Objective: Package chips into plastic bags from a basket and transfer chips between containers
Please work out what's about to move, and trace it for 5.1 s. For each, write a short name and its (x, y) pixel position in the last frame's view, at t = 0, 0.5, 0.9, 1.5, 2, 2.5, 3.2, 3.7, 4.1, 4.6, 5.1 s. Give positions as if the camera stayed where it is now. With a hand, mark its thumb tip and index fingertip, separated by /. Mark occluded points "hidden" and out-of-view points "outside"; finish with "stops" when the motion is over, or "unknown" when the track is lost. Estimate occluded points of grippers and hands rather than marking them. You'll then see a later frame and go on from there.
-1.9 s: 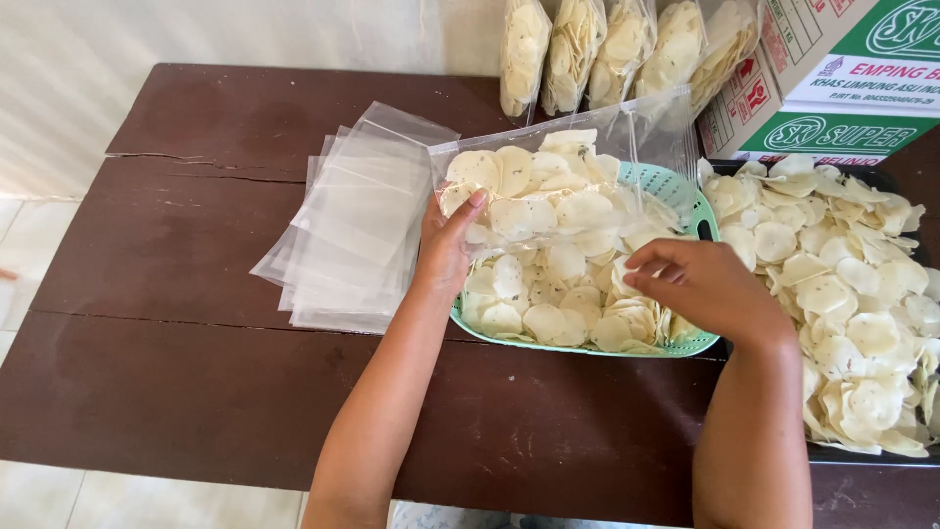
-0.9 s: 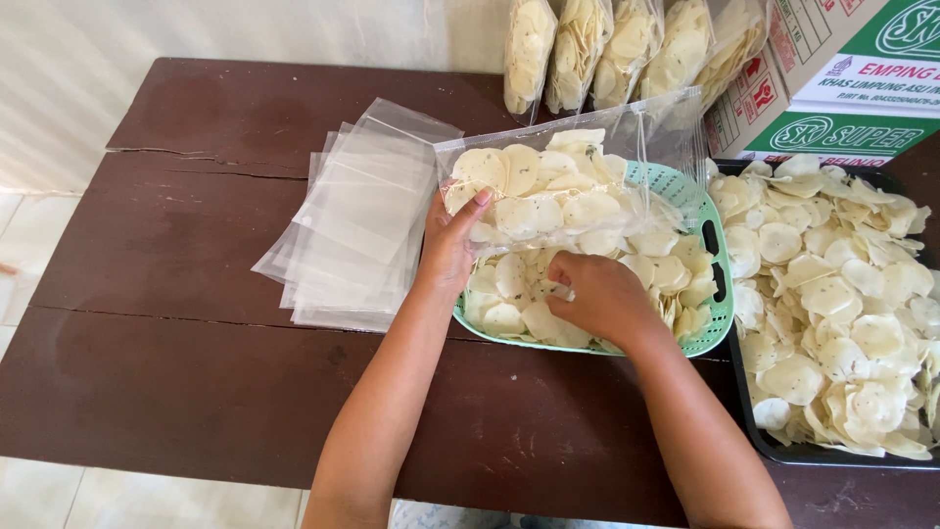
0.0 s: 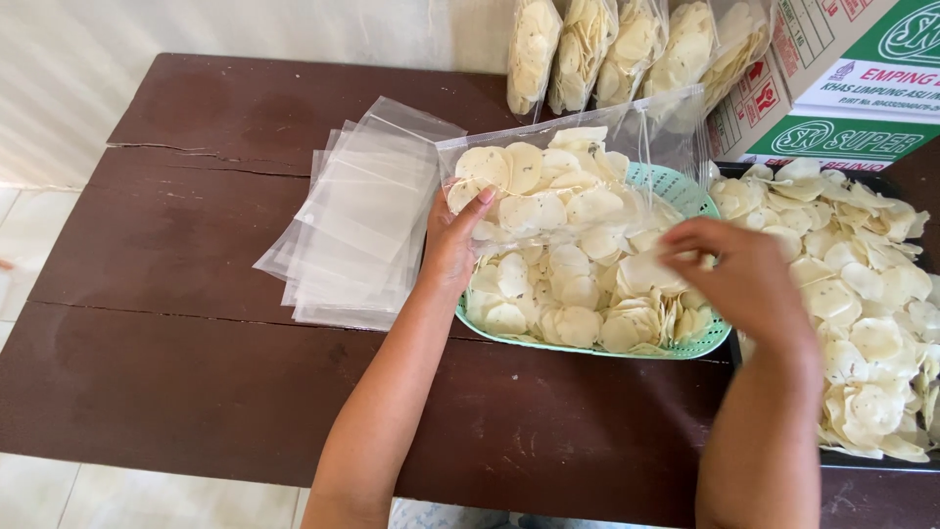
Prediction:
clear plastic bag of chips: (568, 182) (583, 204) (587, 225) (587, 238) (586, 228) (590, 240) (575, 190) (564, 175) (562, 173) (568, 184) (580, 204)
round white chip: (651, 270) (692, 202) (664, 219) (644, 224) (620, 206) (613, 216) (581, 165) (568, 148) (566, 145) (573, 155) (586, 178)
round white chip: hidden hidden hidden hidden hidden hidden (634, 274) (629, 274) (636, 257) (735, 189) (690, 216)
left hand: (486, 198)/(471, 174) (498, 209)/(492, 181) (505, 217)/(490, 184) (510, 224)/(499, 190) (507, 216)/(491, 186) (519, 227)/(502, 189) (493, 206)/(484, 177) (493, 193)/(466, 174) (490, 190)/(467, 175) (486, 201)/(469, 177) (494, 212)/(483, 184)
right hand: (665, 263)/(663, 242) (718, 221)/(732, 211) (707, 242)/(700, 219) (705, 272)/(675, 232) (707, 241)/(682, 220) (717, 288)/(676, 252) (747, 230)/(741, 211) (621, 288)/(632, 268) (652, 263)/(646, 241) (754, 199)/(778, 170) (718, 232)/(721, 204)

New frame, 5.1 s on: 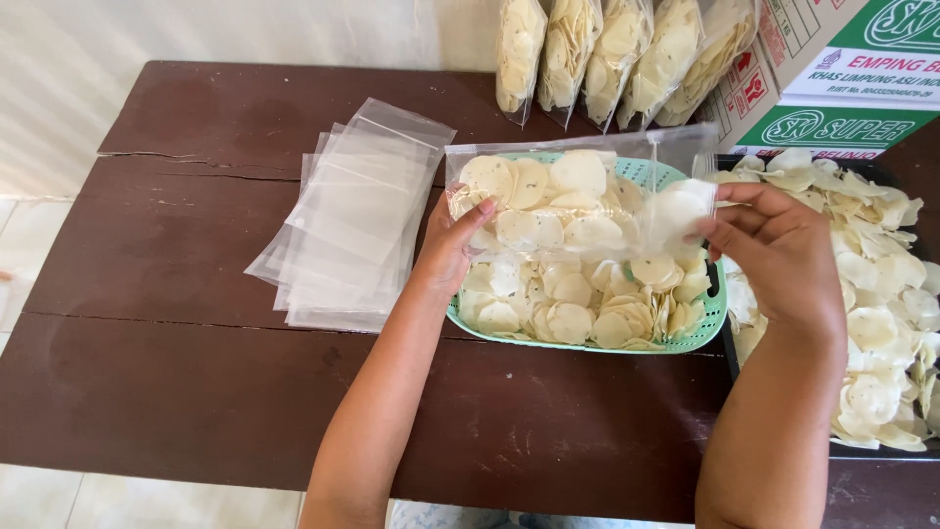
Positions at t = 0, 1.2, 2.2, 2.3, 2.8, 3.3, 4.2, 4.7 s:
clear plastic bag of chips: (573, 200) (581, 229) (583, 231) (583, 228) (582, 230) (584, 237) (562, 181) (559, 179)
round white chip: (681, 210) (656, 228) (638, 207) (638, 200) (628, 204) (629, 213) (592, 146) (591, 145)
left hand: (486, 210)/(476, 181) (503, 221)/(492, 190) (504, 220)/(495, 189) (506, 222)/(492, 186) (500, 221)/(494, 188) (504, 223)/(490, 187) (478, 199)/(460, 176) (480, 193)/(462, 182)
right hand: (710, 225)/(713, 197) (692, 237)/(685, 229) (687, 241)/(674, 211) (691, 234)/(678, 201) (687, 251)/(661, 211) (681, 279)/(652, 263) (704, 243)/(692, 229) (624, 284)/(629, 278)

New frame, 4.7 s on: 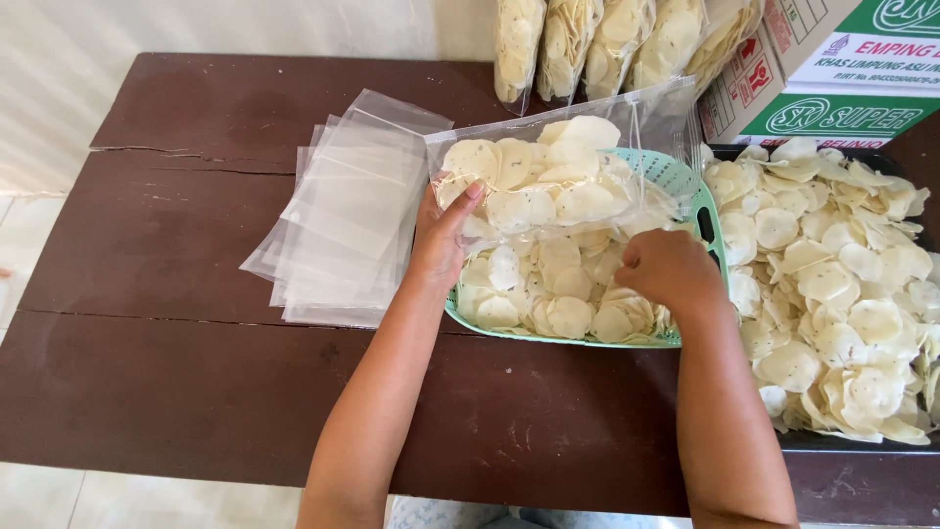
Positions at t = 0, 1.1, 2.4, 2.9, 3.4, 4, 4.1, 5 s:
clear plastic bag of chips: (558, 170) (580, 202) (581, 221) (581, 220) (586, 226) (566, 175) (559, 170) (551, 159)
round white chip: (590, 135) (615, 174) hidden hidden hidden hidden hidden hidden
round white chip: hidden (683, 178) (624, 201) (623, 199) (625, 207) hidden hidden hidden
round white chip: hidden hidden hidden hidden hidden hidden (654, 260) (626, 244)
left hand: (479, 186)/(460, 174) (492, 206)/(484, 175) (498, 216)/(498, 185) (497, 212)/(491, 184) (504, 217)/(503, 184) (482, 196)/(470, 169) (476, 194)/(458, 169) (477, 183)/(456, 170)
right hand: (624, 277)/(629, 270) (708, 199)/(720, 179) (660, 231)/(666, 215) (674, 224)/(665, 210) (665, 243)/(663, 212) (714, 199)/(724, 196) (700, 223)/(691, 215) (637, 256)/(645, 251)

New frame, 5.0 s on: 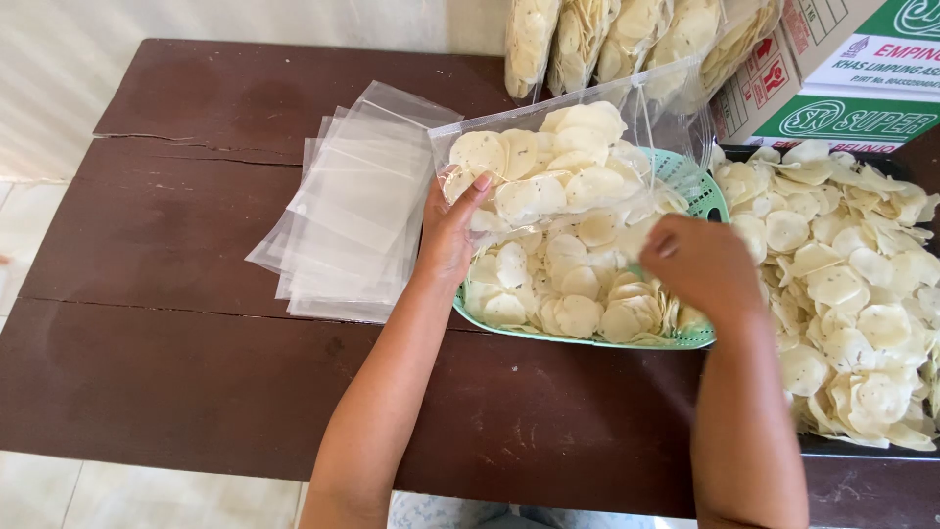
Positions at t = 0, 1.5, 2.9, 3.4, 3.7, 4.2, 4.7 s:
clear plastic bag of chips: (564, 156) (595, 222) (596, 206) (596, 202) (595, 203) (592, 192) (575, 164)
round white chip: (634, 244) (668, 235) (654, 187) (655, 181) (650, 179) (641, 164) hidden
left hand: (490, 178)/(467, 165) (511, 216)/(503, 184) (507, 207)/(492, 179) (506, 206)/(493, 177) (508, 206)/(489, 179) (504, 204)/(488, 175) (491, 193)/(486, 170)
right hand: (646, 256)/(653, 251) (698, 242)/(696, 225) (766, 212)/(719, 194) (770, 207)/(706, 194) (735, 237)/(689, 203) (759, 232)/(722, 184) (755, 206)/(778, 176)

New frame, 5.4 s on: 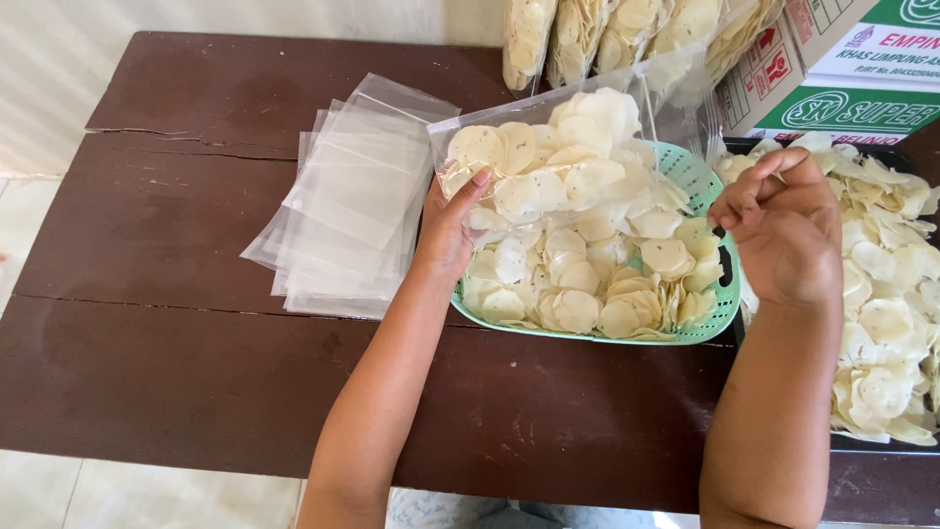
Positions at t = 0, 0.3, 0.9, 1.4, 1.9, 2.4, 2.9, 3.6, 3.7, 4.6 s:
clear plastic bag of chips: (564, 148) (555, 142) (558, 143) (583, 184) (589, 204) (592, 219) (590, 211) (593, 214) (591, 206) (631, 165)
round white chip: (662, 256) (662, 256) (654, 257) (722, 179) (681, 209) (653, 198) (648, 185) hidden hidden hidden
left hand: (481, 180)/(467, 157) (477, 178)/(464, 152) (477, 177)/(464, 153) (495, 196)/(484, 166) (500, 203)/(486, 172) (508, 214)/(495, 176) (503, 206)/(492, 170) (518, 213)/(491, 172) (511, 206)/(503, 172) (527, 192)/(509, 121)
right hand: (759, 219)/(766, 170) (685, 232)/(682, 219) (675, 254)/(668, 241) (746, 194)/(761, 180) (716, 217)/(717, 203) (684, 244)/(682, 226) (707, 223)/(683, 207) (741, 230)/(646, 207) (727, 222)/(655, 194) (702, 175)/(705, 176)

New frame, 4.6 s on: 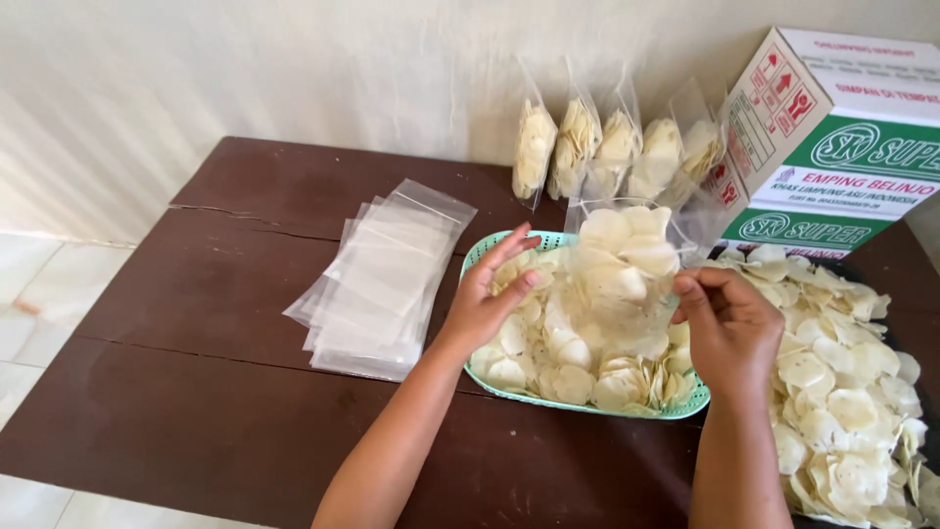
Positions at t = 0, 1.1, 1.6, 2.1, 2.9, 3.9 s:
clear plastic bag of chips: (626, 264) (586, 284) (592, 272) (592, 271) (588, 240) (560, 297)
left hand: (541, 277)/(530, 223) (537, 279)/(539, 267) (542, 268)/(545, 252) (542, 273)/(544, 259) (505, 255)/(510, 249) (503, 267)/(499, 256)
right hand: (682, 277)/(684, 279) (639, 293)/(646, 291) (634, 290)/(637, 284) (616, 283)/(614, 285) (655, 274)/(660, 274) (633, 341)/(604, 324)

